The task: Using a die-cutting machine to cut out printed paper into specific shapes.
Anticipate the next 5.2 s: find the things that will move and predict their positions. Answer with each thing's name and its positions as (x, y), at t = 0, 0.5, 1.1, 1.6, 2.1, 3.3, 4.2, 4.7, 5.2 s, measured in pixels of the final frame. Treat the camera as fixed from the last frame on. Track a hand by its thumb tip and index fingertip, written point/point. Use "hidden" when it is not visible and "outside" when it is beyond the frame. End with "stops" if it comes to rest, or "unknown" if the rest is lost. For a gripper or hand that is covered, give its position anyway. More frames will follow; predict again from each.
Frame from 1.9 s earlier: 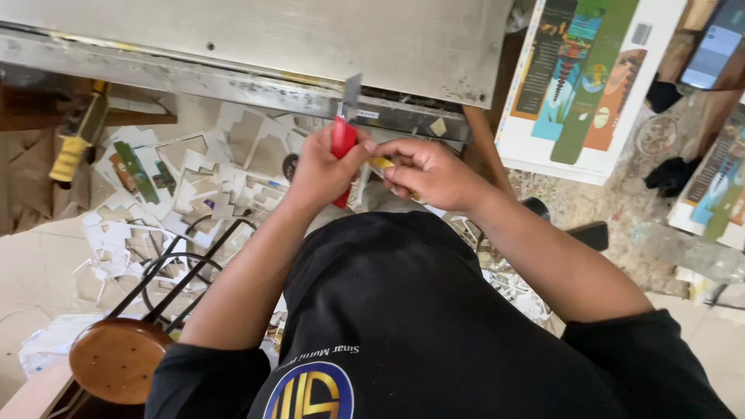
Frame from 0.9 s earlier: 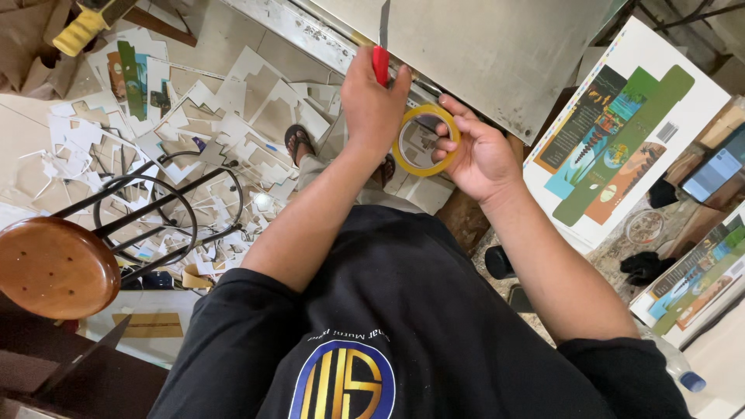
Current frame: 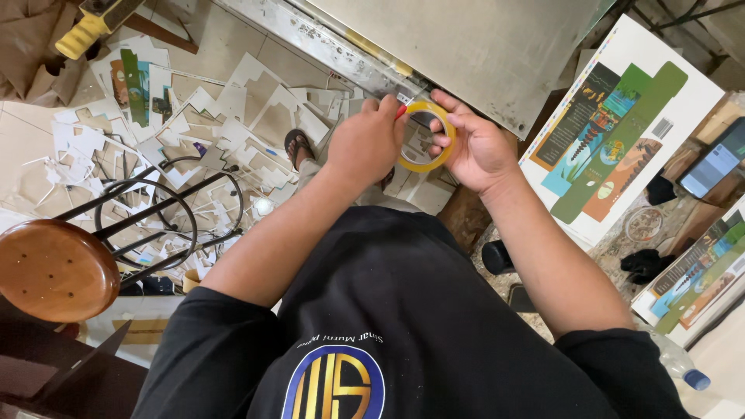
red utility knife: (399, 112) (400, 81) (412, 36) (332, 48) (335, 19) (291, 63) (259, 24) outside outside
yellow tape roll: (424, 136) (435, 175) (414, 165) (334, 123) (325, 113) (320, 116) (300, 97) (143, 27) (162, 29)
left hand: (407, 125)/(392, 125) (407, 96)/(393, 79) (419, 71)/(404, 45) (347, 82)/(345, 73) (327, 38)/outside (284, 84)/(281, 69) (272, 58)/(261, 33) outside outside
right hand: (449, 124)/(435, 100) (451, 168)/(432, 143) (433, 167)/(424, 132) (348, 135)/(355, 92) (337, 110)/(341, 88) (335, 113)/(339, 88) (313, 103)/(315, 66) (146, 34)/outside (160, 16)/(185, 3)

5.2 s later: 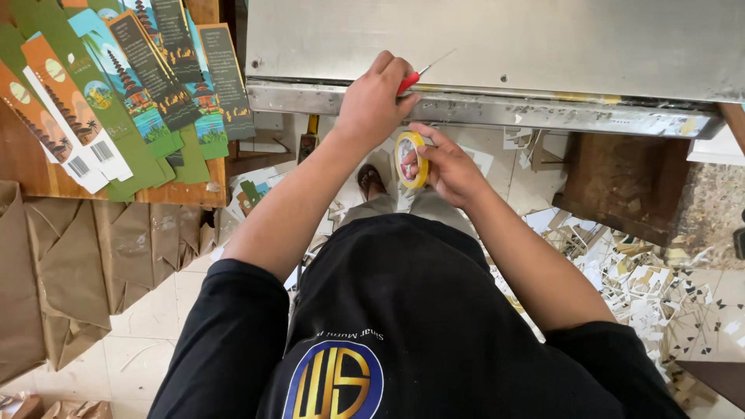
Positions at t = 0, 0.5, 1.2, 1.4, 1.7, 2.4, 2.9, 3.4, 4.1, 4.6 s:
red utility knife: (409, 81) (381, 134) (393, 97) (376, 128) (388, 123) (400, 77) (383, 120) (346, 80) (362, 135) (358, 115)
yellow tape roll: (411, 161) (407, 157) (412, 161) (411, 157) (411, 158) (412, 161) (426, 163) (413, 148) (415, 143) (419, 144)
left hand: (418, 104)/(406, 88) (378, 153)/(375, 141) (398, 122)/(381, 112) (378, 151)/(368, 139) (377, 133)/(375, 134) (421, 114)/(386, 87) (414, 137)/(399, 132) (374, 98)/(356, 85) (367, 157)/(358, 139) (344, 131)/(345, 132)
right hand: (420, 153)/(412, 133) (419, 152)/(412, 131) (420, 156)/(412, 132) (421, 156)/(412, 130) (423, 156)/(413, 131) (425, 156)/(412, 135) (438, 162)/(421, 137) (421, 139)/(402, 123) (409, 94)/(402, 121) (405, 94)/(401, 122)

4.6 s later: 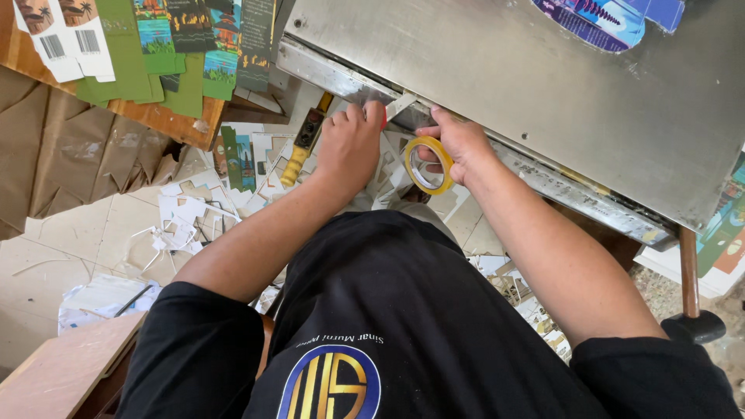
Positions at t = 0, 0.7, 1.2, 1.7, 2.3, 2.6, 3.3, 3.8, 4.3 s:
red utility knife: (385, 116) (381, 103) (372, 130) (394, 131) (409, 74) (412, 87) (510, 167) outside outside
yellow tape roll: (428, 165) (428, 164) (417, 164) (417, 165) (423, 182) (438, 207) (523, 193) (744, 270) (744, 317)
left hand: (365, 126)/(367, 128) (364, 121)/(365, 115) (377, 149)/(367, 139) (390, 138)/(380, 139) (425, 99)/(395, 83) (426, 114)/(395, 95) (517, 199)/(508, 172) outside (727, 216)/(730, 204)
right hand: (434, 114)/(419, 138) (433, 113)/(417, 139) (417, 128)/(418, 135) (420, 134)/(417, 139) (426, 172)/(416, 162) (442, 207)/(436, 186) (523, 219)/(551, 176) outside (742, 312)/outside

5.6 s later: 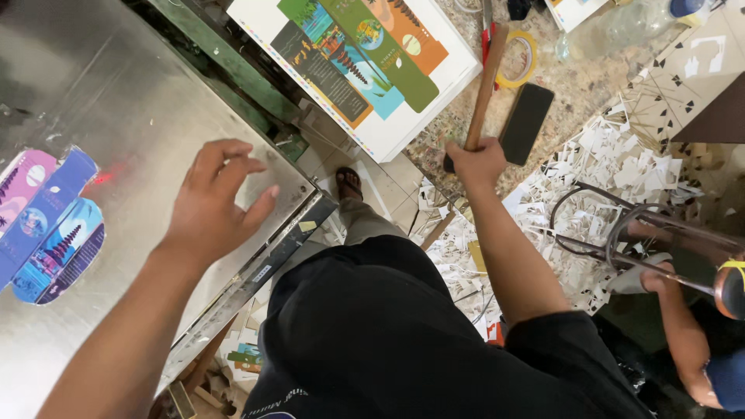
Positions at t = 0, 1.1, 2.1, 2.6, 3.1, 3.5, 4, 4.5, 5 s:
black rubber mallet with wooden handle: (481, 111) (449, 118) stops
printed sheet with white border: (355, 49) (342, 62) outside outside stops
yellow-handled machine lever: (178, 418) (178, 418) (178, 418) outside outside outside outside stops
left hand: (274, 194)/(262, 175) (260, 291)/(251, 286) (194, 406)/(182, 402) outside (195, 399)/(228, 387) (187, 382)/(172, 392) (221, 357)/(210, 347) (19, 360)/outside (50, 388)/outside
right hand: (450, 153)/(473, 154) (373, 145)/(378, 129) (164, 223)/(142, 212) (174, 314)/(116, 274) (147, 318)/(105, 268) (48, 320)/outside (271, 303)/(260, 282) (296, 274)/(306, 245) (60, 354)/(26, 319)

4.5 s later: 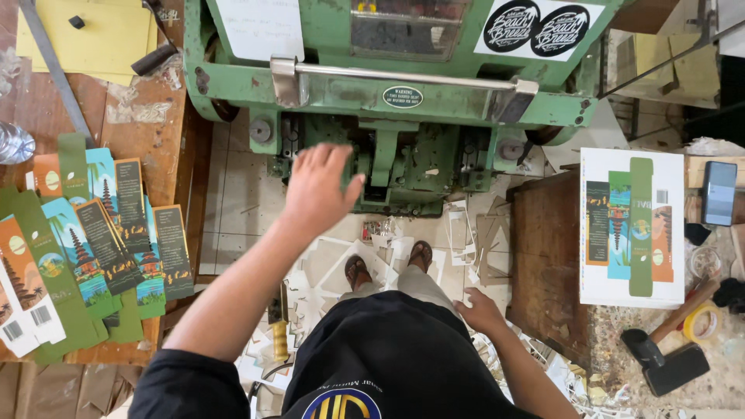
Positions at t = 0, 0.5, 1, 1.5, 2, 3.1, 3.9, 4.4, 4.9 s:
printed sheet with white border: (369, 169) (369, 169) (416, 133) (440, 185) (425, 199) (425, 228) (416, 226) (430, 229) (403, 224)
left hand: (361, 186)/(352, 158) (329, 215)/(295, 194) (332, 279)/(298, 257) (342, 147)/(344, 145) (349, 203)/(361, 185) (327, 198)/(345, 187) (358, 210)/(349, 193) (369, 219)/(360, 203) (336, 232)/(333, 219)
right hand: (453, 307)/(466, 296) (485, 224)/(487, 189) (474, 178)/(476, 166) (510, 271)/(500, 245) (480, 171)/(498, 117) (449, 174)/(452, 183) (434, 170)/(434, 177) (409, 176)/(423, 189) (461, 171)/(487, 181)

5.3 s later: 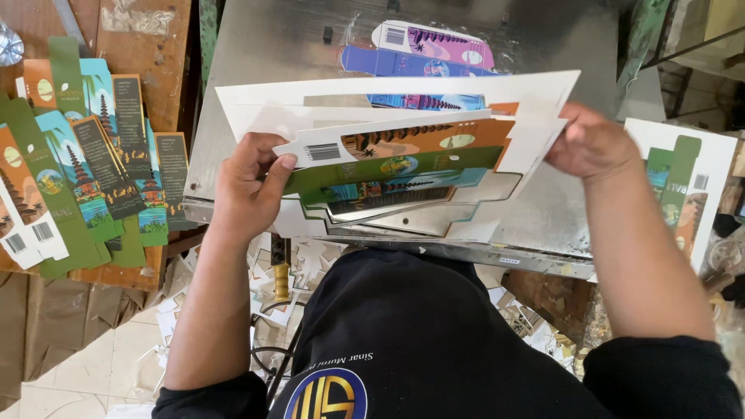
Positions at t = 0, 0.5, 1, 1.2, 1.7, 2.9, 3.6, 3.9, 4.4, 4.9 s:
printed sheet with white border: (402, 161) (391, 163) (388, 164) (390, 165) (392, 159) (379, 182) (384, 182) (383, 180) (380, 173) (401, 175)
colorful die-cut box blank: (390, 165) (376, 171) (358, 176) (354, 176) (344, 173) (348, 163) (333, 157) (329, 153) (318, 139) (259, 87)
left hand: (291, 165)/(285, 155) (261, 162)/(258, 150) (237, 165)/(223, 152) (228, 169)/(215, 161) (216, 172)/(198, 165) (221, 145)/(213, 129) (213, 155)/(204, 141) (212, 159)/(198, 143) (200, 159)/(185, 143) (155, 140)/(146, 132)
right hand: (568, 142)/(522, 131) (502, 153)/(498, 125) (512, 148)/(495, 121) (515, 148)/(499, 117) (519, 141)/(491, 119) (481, 211)/(458, 184) (476, 177)/(446, 170) (486, 170)/(456, 159) (484, 157)/(462, 155) (493, 160)/(478, 155)

